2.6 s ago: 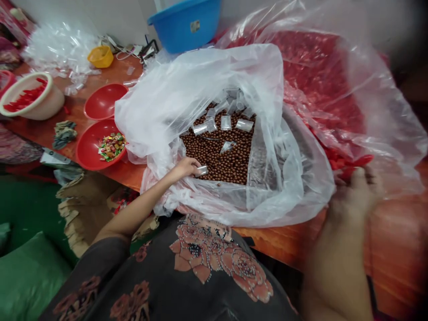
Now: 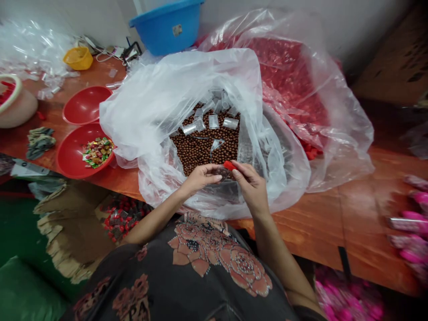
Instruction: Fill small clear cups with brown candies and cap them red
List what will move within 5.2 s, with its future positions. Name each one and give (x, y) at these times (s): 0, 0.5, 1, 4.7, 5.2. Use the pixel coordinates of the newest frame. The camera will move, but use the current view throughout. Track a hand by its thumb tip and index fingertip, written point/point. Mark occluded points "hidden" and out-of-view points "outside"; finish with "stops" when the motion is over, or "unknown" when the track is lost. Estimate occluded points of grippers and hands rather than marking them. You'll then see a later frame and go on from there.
small clear plastic cup: (223, 173) (217, 175) (213, 178) hidden hidden
red cap with handle: (229, 166) (223, 169) (218, 170) hidden hidden
small clear plastic cup: (189, 128) (189, 128) (189, 128) (207, 160) (211, 160)
red cap with handle: hidden hidden hidden (320, 189) (338, 182)
left hand: (224, 178)/(226, 168) (219, 180)/(222, 169) (213, 169)/(218, 169) (211, 159)/(205, 161) (211, 161)/(208, 162)
right hand: (234, 172)/(231, 160) (233, 177)/(223, 167) (212, 187)/(219, 166) (335, 190)/(326, 186) (326, 191)/(355, 180)

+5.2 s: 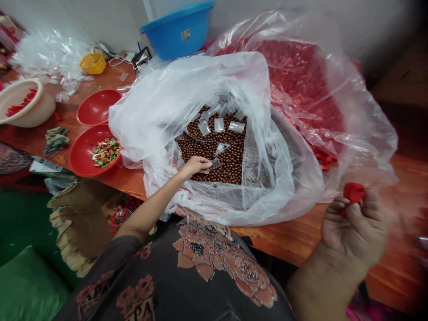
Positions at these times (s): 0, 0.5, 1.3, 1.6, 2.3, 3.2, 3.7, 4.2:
small clear plastic cup: (215, 163) (219, 164) (227, 177) (227, 181) (221, 188) (208, 177) (217, 186) (218, 190)
red cap with handle: (353, 193) (283, 187) (235, 171) (233, 175) (228, 179) (216, 167) (223, 180) (221, 184)
left hand: (215, 165)/(212, 165) (216, 165)/(214, 164) (228, 184)/(231, 172) (225, 186)/(230, 174) (219, 166)/(233, 177) (195, 153)/(220, 164) (212, 163)/(227, 179) (215, 166)/(224, 184)
right hand: (339, 203)/(373, 193) (287, 189)/(287, 178) (236, 178)/(235, 158) (226, 190)/(230, 164) (218, 195)/(223, 174) unknown

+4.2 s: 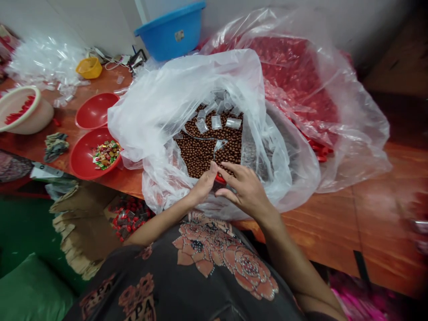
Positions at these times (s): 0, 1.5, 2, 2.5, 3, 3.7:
small clear plastic cup: (218, 185) (218, 187) (211, 189) (133, 187) (168, 184) (197, 187)
red cap with handle: (220, 179) (220, 178) (214, 178) (130, 176) (168, 175) (197, 179)
left hand: (214, 162)/(224, 180) (222, 163)/(226, 178) (213, 169)/(218, 181) (126, 172)/(134, 173) (159, 174)/(167, 170) (200, 185)/(199, 169)
right hand: (217, 195)/(216, 167) (212, 197)/(219, 171) (205, 197)/(210, 172) unknown

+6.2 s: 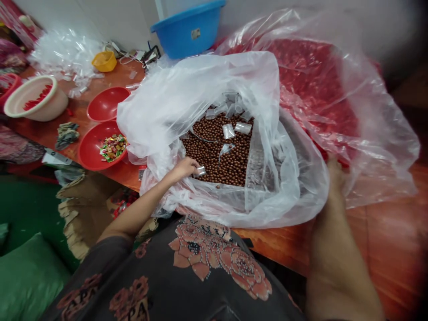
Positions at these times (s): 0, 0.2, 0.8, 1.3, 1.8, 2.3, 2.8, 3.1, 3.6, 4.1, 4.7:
small clear plastic cup: (201, 170) (207, 168) (216, 163) (208, 162) (223, 175) (227, 185) (224, 184) (221, 180) (224, 181) (222, 183) (219, 191)
red cap with handle: hidden hidden hidden (382, 185) (240, 169) (246, 175) (252, 177) (250, 176) (230, 174) (227, 176) (219, 181)
left hand: (200, 173)/(201, 170) (212, 170)/(209, 167) (217, 168)/(212, 162) (208, 168)/(209, 158) (222, 181)/(224, 171) (226, 192)/(230, 182) (220, 191)/(226, 179) (212, 172)/(224, 174) (223, 180)/(227, 174) (220, 180)/(225, 174) (218, 172)/(227, 172)

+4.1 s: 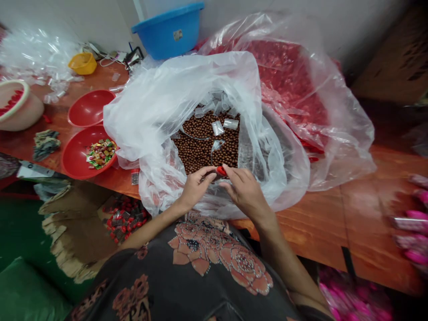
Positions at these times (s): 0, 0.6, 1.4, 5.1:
small clear plastic cup: (217, 177) (214, 186) (213, 187) (135, 178)
red cap with handle: (221, 170) (214, 176) (214, 177) (134, 171)
small clear plastic cup: (217, 128) (217, 128) (217, 128) (201, 159)
left hand: (215, 175)/(219, 169) (213, 167)/(220, 167) (212, 163)/(215, 186) (203, 164)/(198, 154)
right hand: (221, 183)/(219, 165) (208, 190)/(211, 172) (206, 195)/(213, 170) (304, 163)/(309, 158)

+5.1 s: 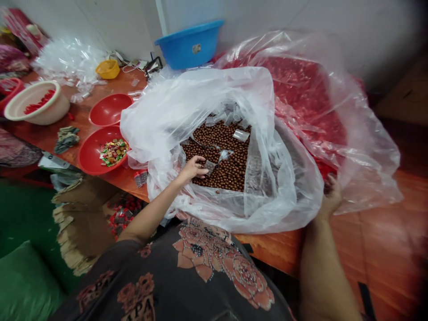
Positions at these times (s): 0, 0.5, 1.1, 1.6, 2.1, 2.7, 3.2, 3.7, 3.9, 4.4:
small clear plastic cup: (209, 167) (213, 165) (212, 168) (228, 184) (228, 183) (225, 180) (229, 184) (227, 185) stops
red cap with handle: (329, 181) (369, 209) (343, 204) (244, 182) (236, 181) (253, 179) (241, 174) (231, 178) stops
left hand: (210, 171)/(206, 161) (212, 170)/(209, 162) (211, 172)/(209, 163) (227, 190)/(231, 180) (226, 190)/(232, 178) (221, 183)/(228, 174) (228, 187)/(234, 180) (227, 189)/(232, 178) stops
right hand: (317, 182)/(324, 177) (366, 212)/(367, 211) (327, 208)/(361, 194) (242, 181)/(249, 180) (242, 187)/(236, 179) (256, 180)/(252, 174) (243, 179)/(238, 168) (222, 193)/(229, 171) (234, 187)/(229, 175) (223, 195)/(229, 174)

